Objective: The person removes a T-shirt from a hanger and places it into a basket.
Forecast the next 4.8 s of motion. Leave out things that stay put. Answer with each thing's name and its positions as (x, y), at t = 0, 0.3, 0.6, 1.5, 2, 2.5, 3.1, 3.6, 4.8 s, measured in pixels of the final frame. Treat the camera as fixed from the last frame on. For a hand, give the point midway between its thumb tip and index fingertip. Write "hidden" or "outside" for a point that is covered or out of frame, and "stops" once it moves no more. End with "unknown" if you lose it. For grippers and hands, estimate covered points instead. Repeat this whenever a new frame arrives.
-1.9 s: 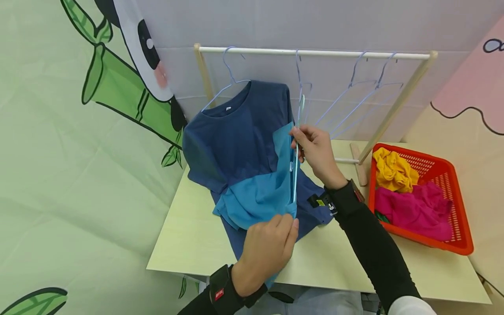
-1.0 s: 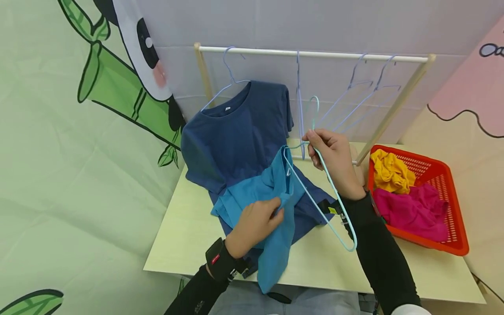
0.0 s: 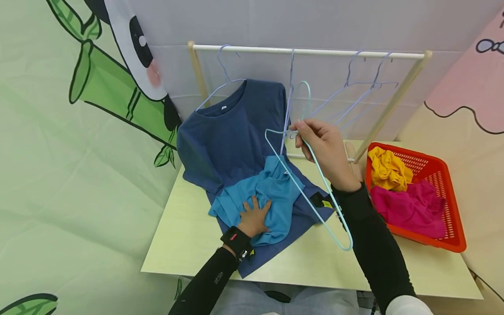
turquoise T-shirt: (261, 194) (260, 194) (260, 194) (260, 194) (260, 194) (260, 194) (259, 198) (260, 202) (420, 182)
mint green wire hanger: (310, 171) (284, 139) (282, 173) (315, 103) (313, 116) (317, 114) stops
left hand: (263, 215) (263, 215) (262, 216) (262, 215) (263, 215) (263, 215) (258, 210) (250, 214) (245, 225)
right hand: (285, 128) (264, 102) (253, 129) (306, 66) (304, 84) (309, 109) (255, 197) (252, 204) (420, 179)

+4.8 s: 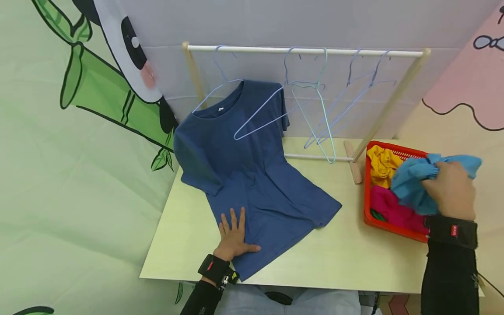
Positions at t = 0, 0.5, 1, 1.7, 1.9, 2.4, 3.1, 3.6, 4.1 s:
turquoise T-shirt: (421, 181) (414, 187) (405, 193) (423, 199) stops
navy blue T-shirt: (249, 173) (249, 173) (249, 173) (260, 177) (261, 177) (272, 184) (285, 216) (277, 218) (277, 219)
light blue wire hanger: (223, 86) (223, 86) (223, 86) (224, 93) (227, 93) (218, 95) (280, 181) (302, 184) (325, 198)
left hand: (244, 227) (244, 227) (209, 169) (203, 128) (206, 125) (202, 144) (261, 222) (284, 255) (283, 254)

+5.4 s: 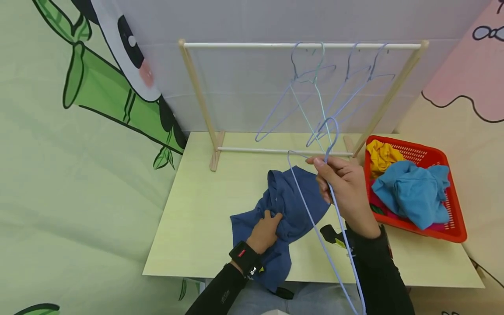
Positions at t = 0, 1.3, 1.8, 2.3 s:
navy blue T-shirt: (282, 214) (295, 204) stops
light blue wire hanger: (328, 214) (263, 102) stops
left hand: (272, 224) (290, 229) (295, 222) (272, 221)
right hand: (304, 162) (254, 76) (276, 96) (279, 198)

